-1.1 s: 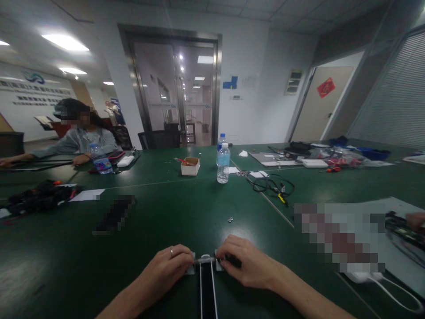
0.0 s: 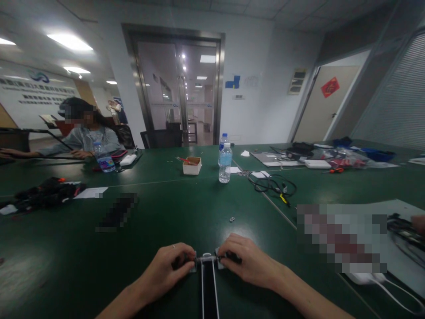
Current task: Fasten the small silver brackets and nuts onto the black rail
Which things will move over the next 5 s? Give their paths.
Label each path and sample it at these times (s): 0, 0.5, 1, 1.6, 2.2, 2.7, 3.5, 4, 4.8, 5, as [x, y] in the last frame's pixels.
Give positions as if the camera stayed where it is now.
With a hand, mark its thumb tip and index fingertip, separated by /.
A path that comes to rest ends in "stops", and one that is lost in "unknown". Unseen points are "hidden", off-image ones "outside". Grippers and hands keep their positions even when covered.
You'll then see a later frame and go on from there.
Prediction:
small silver nut: [230, 220] [230, 220] [230, 220] [229, 227] [228, 236] [221, 255] hidden hidden [219, 254] [219, 256]
right hand: [224, 260]/[219, 260] [222, 261]/[218, 260] [219, 261]/[215, 257] [233, 223]/[227, 218] [230, 236]/[228, 237] [226, 262]/[220, 257] [222, 258]/[219, 258] [222, 259]/[220, 258] [223, 259]/[218, 254] [224, 263]/[219, 257]

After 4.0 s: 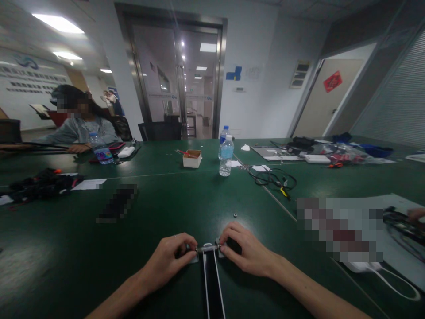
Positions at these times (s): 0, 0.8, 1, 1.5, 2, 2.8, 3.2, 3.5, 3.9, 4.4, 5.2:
small silver bracket: [220, 249] [221, 249] [220, 249] [221, 249] [222, 249] [230, 248] [224, 247] [221, 247] stops
left hand: [194, 253]/[197, 250] [194, 253]/[197, 250] [194, 254]/[197, 250] [194, 253]/[197, 250] [194, 253]/[198, 249] [201, 254]/[205, 252] [202, 261]/[204, 263] [188, 250]/[189, 253] [193, 252]/[196, 256] [193, 253]/[199, 253] [195, 254]/[197, 253]
right hand: [224, 249]/[221, 248] [225, 249]/[220, 245] [225, 253]/[221, 248] [226, 252]/[222, 248] [227, 242]/[221, 233] [220, 247]/[218, 247] [212, 265]/[212, 256] [222, 244]/[223, 244] [223, 251]/[222, 248] stops

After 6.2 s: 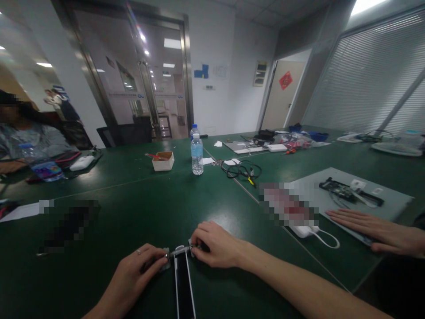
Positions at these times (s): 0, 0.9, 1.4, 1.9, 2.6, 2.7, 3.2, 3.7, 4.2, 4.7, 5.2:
black rail with silver edges: [184, 284] [185, 289] [185, 288] [186, 289] [178, 267] [176, 264] hidden hidden hidden hidden hidden
small silver bracket: [165, 261] [166, 260] [166, 260] [165, 259] [162, 260] [162, 259] [202, 184] [208, 177] [206, 178] stops
small silver bracket: [192, 248] [191, 250] [192, 250] [192, 250] [193, 247] [194, 246] [220, 181] hidden hidden hidden hidden
left hand: [162, 260]/[168, 258] [163, 265]/[168, 261] [163, 264]/[167, 261] [162, 268]/[168, 265] [149, 252]/[154, 255] [149, 253]/[154, 254] [149, 252]/[154, 255] [150, 255]/[154, 256] [153, 258]/[156, 261] [153, 261]/[156, 264] [155, 267]/[159, 266]
right hand: [194, 253]/[194, 249] [195, 252]/[195, 251] [194, 252]/[195, 251] [194, 252]/[195, 251] [168, 312]/[159, 261] [173, 316]/[157, 262] [211, 189]/[205, 183] [213, 180]/[210, 175] [212, 182]/[207, 176] stops

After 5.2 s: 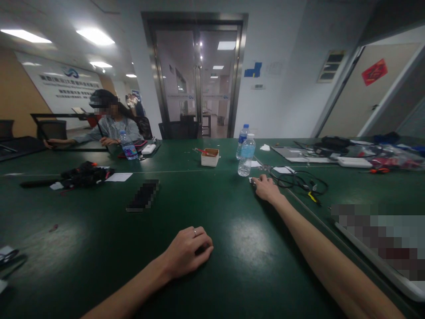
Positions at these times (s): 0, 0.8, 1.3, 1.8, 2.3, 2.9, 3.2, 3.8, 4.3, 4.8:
black rail with silver edges: hidden [264, 192] [264, 190] [264, 190] [263, 189] [260, 185] [260, 182] [258, 180] [259, 183] [262, 182]
small silver bracket: [252, 181] [249, 181] [249, 181] [249, 181] [249, 181] [241, 182] stops
right hand: [257, 186]/[252, 179] [254, 181]/[265, 179] [256, 182]/[266, 176] [260, 179]/[265, 181] [257, 188]/[265, 189] [254, 185]/[262, 187] [256, 184]/[261, 180] [254, 184]/[259, 180] [257, 178]/[257, 184] [262, 177]/[260, 181]

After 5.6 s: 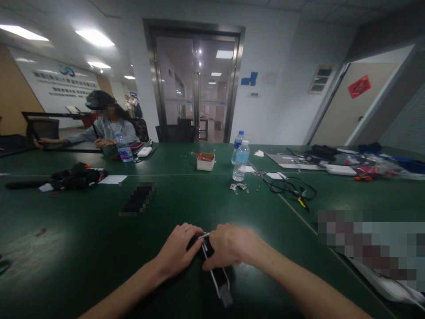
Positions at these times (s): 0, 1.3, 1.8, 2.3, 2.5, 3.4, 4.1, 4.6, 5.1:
black rail with silver edges: [216, 272] [213, 263] [219, 264] [219, 266] [218, 268] [219, 283] [221, 296] stops
small silver bracket: [234, 187] [226, 193] [225, 227] stops
small silver bracket: hidden hidden hidden [235, 222] [235, 222] [244, 215] [252, 215] stops
bunch of small nuts and washers: [242, 188] hidden hidden [234, 221] [234, 221] [242, 227] stops
left hand: [200, 239]/[204, 237] [204, 262]/[211, 257] [214, 265]/[215, 263] [212, 266]/[217, 261] [211, 265]/[218, 261] [208, 268]/[223, 266] [210, 270]/[226, 267] [209, 269]/[225, 266] [208, 264]/[220, 259]

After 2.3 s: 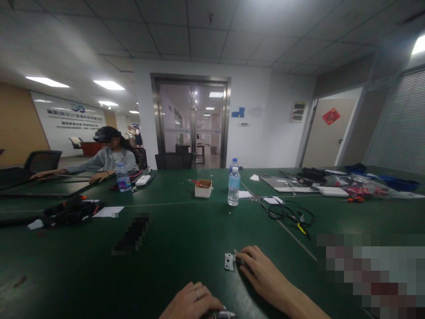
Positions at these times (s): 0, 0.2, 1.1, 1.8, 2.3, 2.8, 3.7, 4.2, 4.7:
black rail with silver edges: [224, 316] outside outside outside stops
small silver bracket: [238, 256] [238, 256] [246, 247] [255, 247] stops
bunch of small nuts and washers: [236, 254] [236, 255] [244, 261] stops
left hand: [215, 316]/[221, 309] [215, 315]/[222, 309] [211, 318]/[228, 314] outside/[231, 315] outside/[230, 314] [211, 313]/[224, 304] stops
right hand: [241, 266]/[232, 260] [241, 265]/[233, 261] [249, 242]/[245, 248] [253, 249]/[249, 243] [249, 250]/[247, 254] [237, 295]/[234, 300] [240, 315]/[238, 312] [236, 317]/[232, 306] [234, 315]/[231, 308]

